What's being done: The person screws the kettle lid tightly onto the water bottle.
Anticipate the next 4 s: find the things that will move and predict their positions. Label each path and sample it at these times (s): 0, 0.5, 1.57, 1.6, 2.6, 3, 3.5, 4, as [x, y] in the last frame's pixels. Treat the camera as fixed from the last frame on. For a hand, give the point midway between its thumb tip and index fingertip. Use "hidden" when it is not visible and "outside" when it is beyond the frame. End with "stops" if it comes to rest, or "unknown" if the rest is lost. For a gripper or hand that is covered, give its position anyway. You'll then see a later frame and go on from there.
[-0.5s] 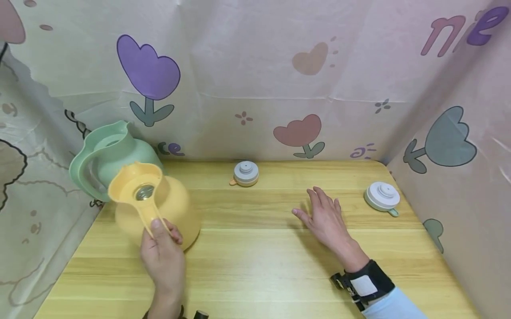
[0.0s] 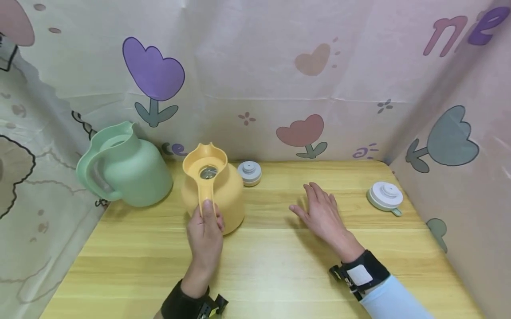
yellow kettle: [213, 191] [228, 184] [226, 182] [227, 182] [249, 188] [262, 188] [263, 191] [263, 192]
yellow and white kettle lid: [250, 174] [250, 174] [252, 166] [252, 166] [295, 145] [284, 129] [258, 147] [259, 156]
left hand: [215, 212] [224, 202] [220, 198] [220, 198] [248, 208] [261, 209] [270, 215] [268, 215]

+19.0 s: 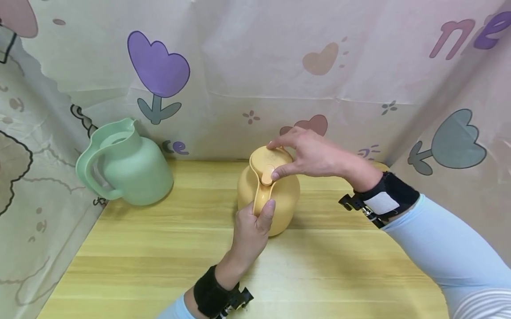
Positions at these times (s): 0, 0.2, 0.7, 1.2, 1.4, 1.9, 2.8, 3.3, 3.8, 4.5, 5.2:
yellow kettle: [268, 193] [269, 193] [268, 190] [270, 183] [271, 183] [278, 185] [339, 166] [360, 159] stops
yellow and white kettle lid: [270, 163] [270, 163] [271, 160] [273, 154] [274, 153] [283, 153] [354, 135] [380, 129] stops
left hand: [274, 215] [275, 215] [284, 213] [293, 210] [289, 218] [288, 262] stops
right hand: [273, 164] [274, 164] [287, 165] [275, 203] [278, 200] [305, 194] [371, 169] [394, 157] [395, 156] [402, 153] [329, 194]

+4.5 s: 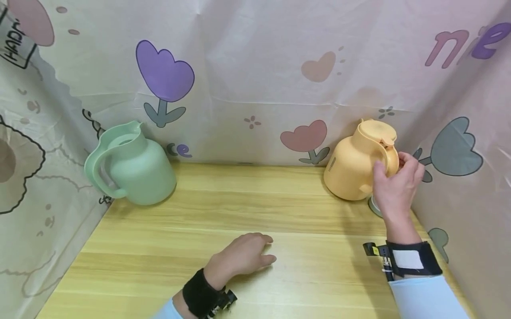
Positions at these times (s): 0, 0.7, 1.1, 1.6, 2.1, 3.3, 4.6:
green kettle: [136, 166] [136, 166] [136, 166] [136, 166] [137, 165] [169, 176] [254, 190]
left hand: [277, 253] [239, 224] [180, 195] [90, 157] [103, 164] [143, 185] [236, 201]
right hand: [399, 158] [326, 197] [312, 210] [306, 215] stops

